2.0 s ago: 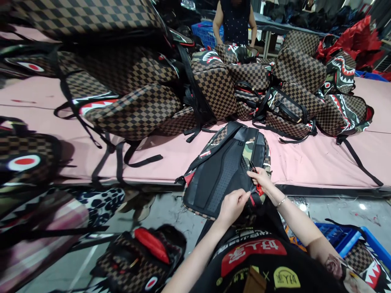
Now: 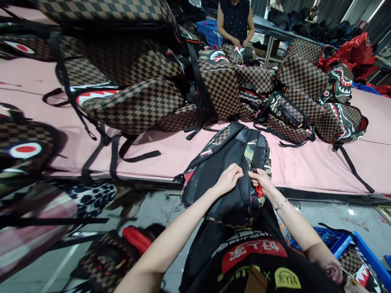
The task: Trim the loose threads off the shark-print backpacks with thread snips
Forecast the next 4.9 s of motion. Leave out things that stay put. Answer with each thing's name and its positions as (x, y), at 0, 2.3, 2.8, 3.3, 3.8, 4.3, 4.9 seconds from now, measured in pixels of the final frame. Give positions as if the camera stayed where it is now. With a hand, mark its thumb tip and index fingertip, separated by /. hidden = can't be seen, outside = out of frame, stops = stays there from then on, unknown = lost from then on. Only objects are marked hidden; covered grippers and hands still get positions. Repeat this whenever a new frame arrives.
checkered shark-print backpack: (226, 173) (228, 182) (222, 181) (213, 185) (217, 182) (220, 169) (223, 168)
red-handled thread snips: (257, 185) hidden hidden hidden (247, 210) (228, 195) (234, 192)
left hand: (242, 173)/(241, 177) (234, 201)/(236, 199) (250, 217)/(247, 195) (231, 217)/(240, 209) (138, 200)/(148, 194) (211, 200)/(216, 203) (220, 201)/(222, 209)

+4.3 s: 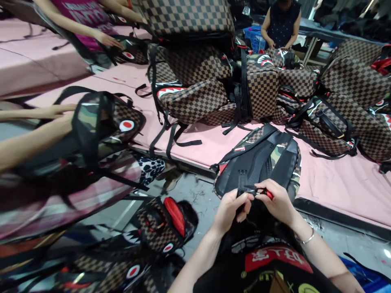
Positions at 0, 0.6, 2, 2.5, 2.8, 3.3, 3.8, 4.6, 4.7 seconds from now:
checkered shark-print backpack: (260, 167) (262, 166) (264, 168) (265, 168) (267, 171) (267, 169) (268, 168) stops
red-handled thread snips: (265, 193) (270, 192) (267, 193) (266, 194) (282, 193) (282, 205) (281, 205) (282, 192) (285, 189)
left hand: (249, 193)/(252, 198) (257, 196)/(256, 204) (254, 197)/(254, 194) (256, 201)/(256, 198) (232, 194)/(231, 197) (268, 202)/(261, 208) (266, 185)/(258, 189) (276, 188)/(266, 188) (277, 187)/(267, 186)
right hand: (258, 194)/(255, 189) (262, 192)/(258, 191) (268, 195)/(267, 193) (269, 197)/(268, 197) (277, 192)/(276, 191) (277, 205)/(274, 199) (282, 206)/(274, 199) (283, 190)/(276, 188) (282, 189)/(282, 193)

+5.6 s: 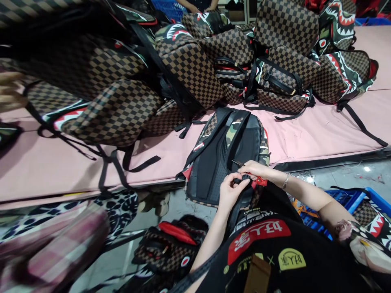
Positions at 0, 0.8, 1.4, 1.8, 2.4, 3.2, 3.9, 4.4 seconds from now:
red-handled thread snips: (249, 173) (249, 170) (249, 171) (257, 176) (263, 183) (260, 182) (263, 182) (269, 180)
left hand: (248, 182)/(243, 179) (245, 182)/(243, 178) (244, 179)/(246, 178) (244, 181)/(245, 178) (245, 181)/(245, 176) (245, 181)/(246, 176) (248, 184)/(247, 180) (244, 190)/(248, 185)
right hand: (237, 172)/(245, 174) (236, 171)/(245, 174) (238, 174)/(240, 173) (247, 173)/(246, 173) (258, 187)/(256, 179) (258, 185)/(254, 182) (258, 184)/(255, 184) (262, 182)/(260, 180)

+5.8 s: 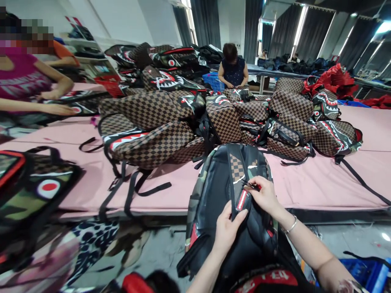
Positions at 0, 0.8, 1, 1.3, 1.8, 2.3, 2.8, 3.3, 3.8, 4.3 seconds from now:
checkered shark-print backpack: (231, 208) (238, 207) (237, 204) (239, 203) (240, 200) (241, 199) (240, 200) (239, 201) (238, 203) (234, 202)
red-handled thread snips: (253, 187) (275, 189) (261, 198) (257, 198) (270, 208) (271, 214) (272, 215) (269, 209) (270, 199) (267, 188)
left hand: (246, 211)/(245, 200) (251, 222)/(250, 212) (250, 220)/(248, 212) (254, 222)/(254, 221) (247, 219)/(248, 217) (249, 220)/(248, 219) (248, 219)/(248, 217) (249, 223)/(249, 221) (251, 224)/(251, 224) (250, 229)/(252, 233)
right hand: (247, 185)/(249, 186) (261, 177)/(266, 187) (253, 200)/(253, 196) (258, 198)/(257, 201) (266, 198)/(264, 195) (263, 213)/(266, 211) (264, 215)/(268, 212) (263, 207)/(264, 209) (262, 197)/(265, 199) (265, 194)/(264, 189)

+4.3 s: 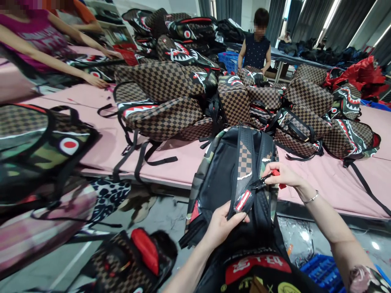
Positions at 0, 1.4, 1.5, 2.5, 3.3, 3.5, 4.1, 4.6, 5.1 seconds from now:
checkered shark-print backpack: (233, 186) (231, 191) (232, 192) (227, 193) (227, 195) (227, 196) (227, 194) stops
red-handled thread snips: (269, 177) (258, 181) (256, 182) (262, 171) (253, 181) (251, 184) (266, 190) (261, 206) (256, 200)
left hand: (245, 213)/(246, 217) (248, 216)/(249, 223) (248, 216)/(250, 223) (239, 216)/(242, 213) (242, 216)/(246, 214) (243, 216)/(246, 213) (246, 208)/(246, 200) (250, 203)/(247, 196) (252, 202)/(250, 193)
right hand: (265, 183)/(265, 178) (255, 195)/(254, 188) (253, 198)/(252, 191) (258, 183)/(254, 174) (250, 192)/(248, 186) (248, 197)/(245, 191) (260, 193)/(259, 187) (258, 206)/(255, 201) (257, 204)/(254, 202)

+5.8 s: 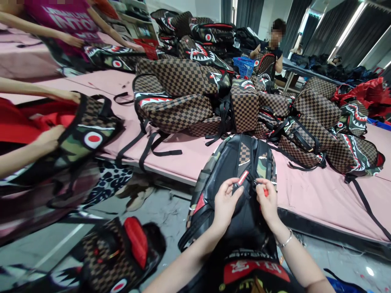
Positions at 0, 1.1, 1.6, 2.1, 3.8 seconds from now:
checkered shark-print backpack: (232, 194) (233, 190) (235, 196) (248, 153) (249, 141)
red-handled thread snips: (261, 187) (280, 182) (274, 181) (289, 178) (285, 186)
left hand: (243, 189)/(237, 179) (157, 196)/(148, 187) (212, 176)/(208, 171) (217, 134)/(214, 126) (266, 154)/(263, 156)
right hand: (256, 188)/(256, 183) (278, 175)/(275, 181) (273, 180)/(271, 177) (287, 177)/(292, 169) (286, 167)/(277, 166)

